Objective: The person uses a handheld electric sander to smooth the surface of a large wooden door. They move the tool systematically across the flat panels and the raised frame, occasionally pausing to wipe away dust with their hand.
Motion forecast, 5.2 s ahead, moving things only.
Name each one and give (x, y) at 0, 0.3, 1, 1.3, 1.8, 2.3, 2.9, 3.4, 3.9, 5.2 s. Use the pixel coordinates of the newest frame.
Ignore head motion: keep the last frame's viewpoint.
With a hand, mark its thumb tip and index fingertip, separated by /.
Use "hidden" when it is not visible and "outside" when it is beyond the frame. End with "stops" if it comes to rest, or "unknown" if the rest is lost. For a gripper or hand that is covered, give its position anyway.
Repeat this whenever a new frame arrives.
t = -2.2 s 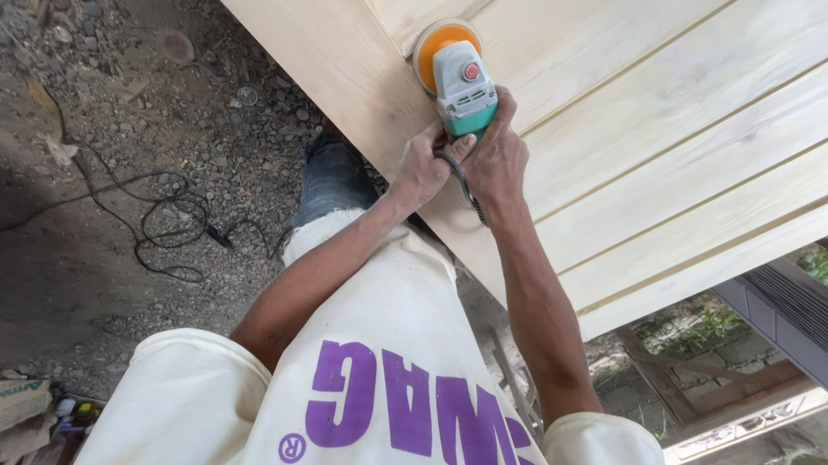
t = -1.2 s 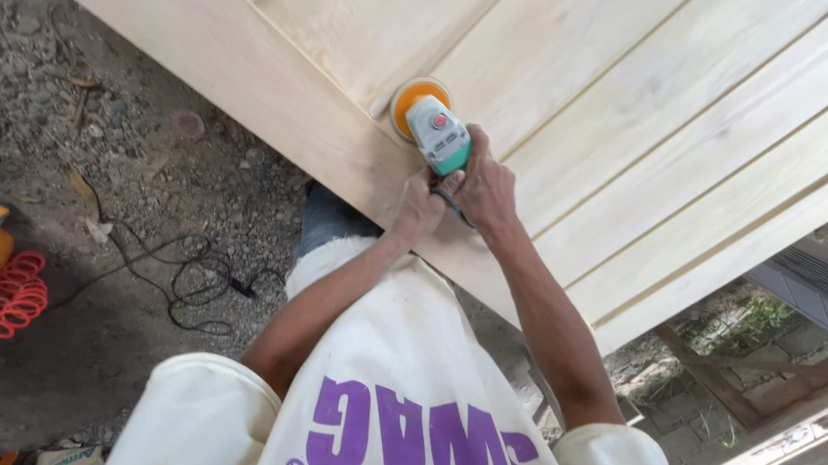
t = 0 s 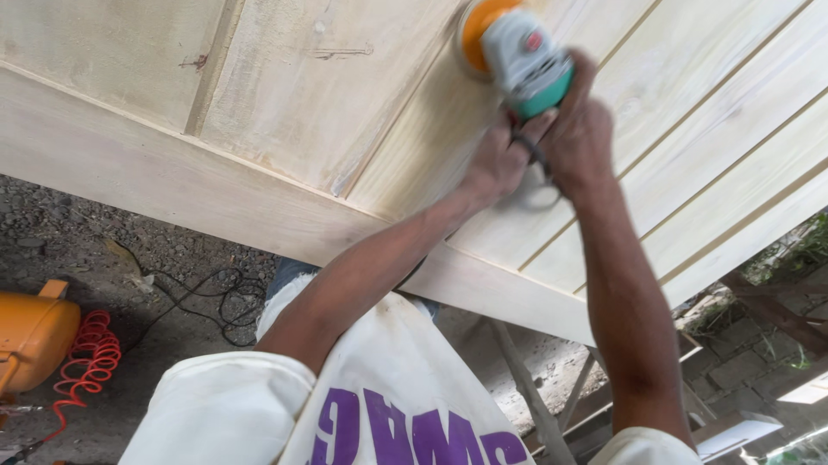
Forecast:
teal and grey electric sander with orange disc: (533, 74) (608, 28) (442, 192) (471, 139) (505, 100) (534, 67) outside outside outside outside
left hand: (548, 118)/(531, 117) (622, 53)/(578, 94) (459, 217)/(456, 213) (486, 175)/(483, 170) (525, 138)/(514, 125) (542, 112)/(527, 110) outside outside outside outside
right hand: (525, 101)/(576, 58) (594, 41)/(648, 8) (464, 224)/(484, 182) (486, 173)/(516, 127) (505, 138)/(554, 89) (549, 79)/(588, 35) outside outside outside outside

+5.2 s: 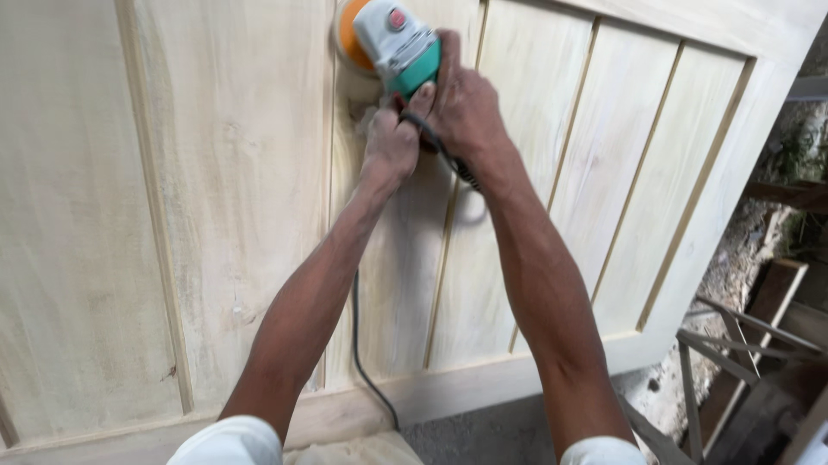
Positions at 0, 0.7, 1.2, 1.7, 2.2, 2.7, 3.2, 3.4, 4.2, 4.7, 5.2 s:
teal and grey electric sander with orange disc: (406, 53) (449, 48) (454, 177) (453, 53) (422, 123) (427, 177) (442, 60) (427, 80) (446, 233) (479, 93) (497, 78)
left hand: (428, 84)/(424, 106) (466, 79)/(462, 127) (479, 201)/(472, 201) (473, 60)/(475, 96) (443, 150)/(443, 155) (453, 197)/(454, 195) (458, 71)/(467, 104) (445, 102)/(457, 143) (471, 252)/(475, 253) (502, 116)/(499, 124) (517, 98)/(512, 119)
right hand: (408, 84)/(446, 31) (455, 79)/(486, 26) (459, 199)/(478, 157) (459, 77)/(482, 42) (434, 145)/(445, 98) (449, 191)/(447, 146) (447, 84)/(465, 58) (431, 106)/(455, 55) (469, 243)/(466, 202) (483, 124)/(501, 66) (499, 105)/(524, 55)

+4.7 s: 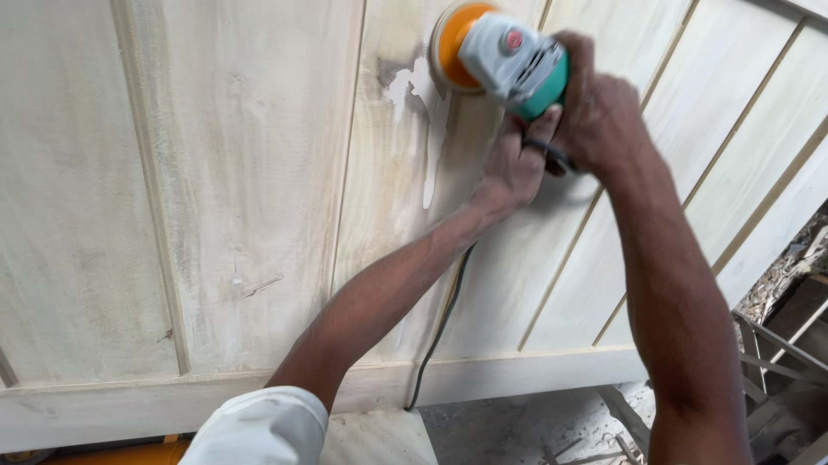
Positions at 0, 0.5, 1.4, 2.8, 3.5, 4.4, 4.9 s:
teal and grey electric sander with orange disc: (528, 74) (554, 56) (516, 122) (591, 33) (490, 159) (464, 186) (581, 16)
left hand: (552, 113)/(542, 115) (576, 92)/(559, 111) (533, 157)/(524, 163) (608, 81)/(582, 110) (506, 197)/(501, 188) (485, 220)/(481, 215) (581, 78)/(570, 104)
right hand: (524, 114)/(565, 43) (548, 91)/(597, 29) (520, 152)/(549, 99) (582, 70)/(628, 21) (489, 186)/(523, 142) (474, 211)/(493, 161) (557, 61)/outside

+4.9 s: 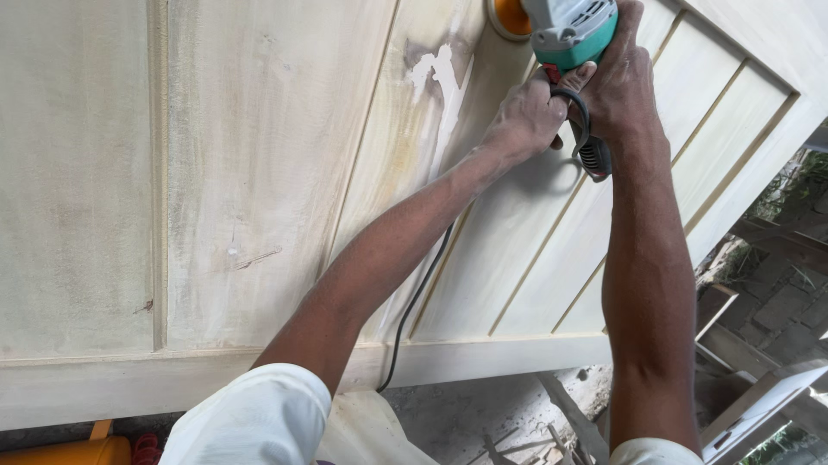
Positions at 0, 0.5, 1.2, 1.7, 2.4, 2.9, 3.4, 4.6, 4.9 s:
teal and grey electric sander with orange disc: (572, 30) (560, 23) (559, 24) (561, 13) (499, 15) (511, 86) (411, 280) (469, 109) (404, 220)
left hand: (570, 86)/(556, 110) (555, 101)/(544, 104) (559, 73)/(543, 108) (541, 74)/(533, 101) (509, 46)/(489, 100) (518, 131)/(501, 159) (429, 305)/(427, 293) (475, 145)/(471, 149) (419, 249)/(418, 243)
right hand: (549, 70)/(605, 13) (541, 64)/(591, 16) (553, 58)/(598, 4) (538, 49)/(592, 3) (487, 40)/outside (498, 119)/(546, 79) (426, 300)/(437, 257) (457, 141)/(496, 92) (415, 244)/(430, 200)

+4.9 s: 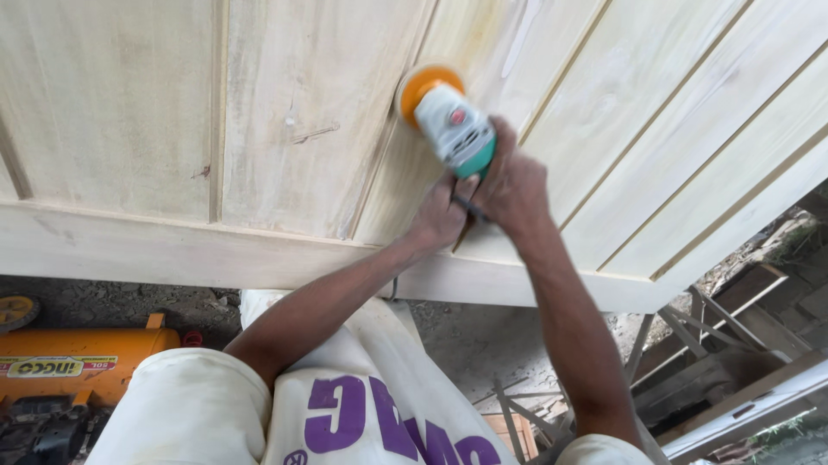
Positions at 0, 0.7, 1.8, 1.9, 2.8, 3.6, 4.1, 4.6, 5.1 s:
teal and grey electric sander with orange disc: (463, 138) (518, 72) (436, 205) (439, 195) (431, 238) (427, 194) (406, 95) (333, 213) (329, 203)
left hand: (475, 174)/(470, 171) (526, 115)/(514, 117) (453, 232)/(453, 234) (456, 223)/(452, 223) (424, 289)/(427, 276) (431, 295)/(424, 271) (431, 323)/(433, 317) (366, 259)/(371, 241) (357, 243)/(372, 213)
right hand: (471, 168)/(501, 118) (508, 103)/(560, 47) (450, 229)/(468, 182) (451, 220)/(469, 174) (430, 259)/(456, 223) (428, 225)/(453, 180) (395, 128)/(429, 81) (352, 247)/(353, 197) (342, 237)/(346, 196)

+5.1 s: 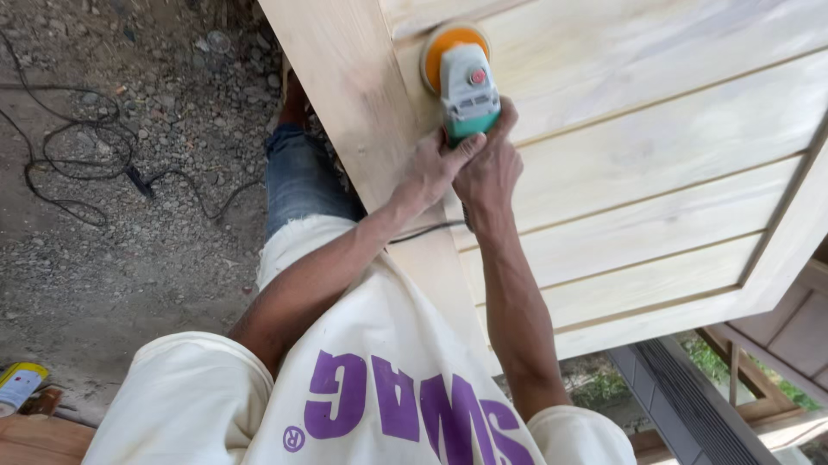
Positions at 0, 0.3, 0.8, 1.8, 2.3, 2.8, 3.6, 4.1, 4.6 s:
teal and grey electric sander with orange disc: (470, 101) (443, 103) (448, 174) (419, 176) (615, 117) (592, 124) (649, 108) (475, 165) (672, 117)
left hand: (477, 149)/(467, 142) (455, 143)/(442, 137) (458, 211)/(445, 196) (442, 206)/(433, 187) (624, 151)/(584, 137) (595, 166)/(557, 152) (661, 146)/(614, 143) (491, 197)/(490, 180) (682, 151)/(638, 144)
right hand: (446, 137)/(500, 107) (424, 141)/(475, 103) (427, 201)/(476, 173) (440, 197)/(459, 166) (589, 139)/(643, 125) (580, 149)/(628, 131) (622, 126)/(680, 110) (494, 196)/(519, 156) (645, 137)/(704, 124)

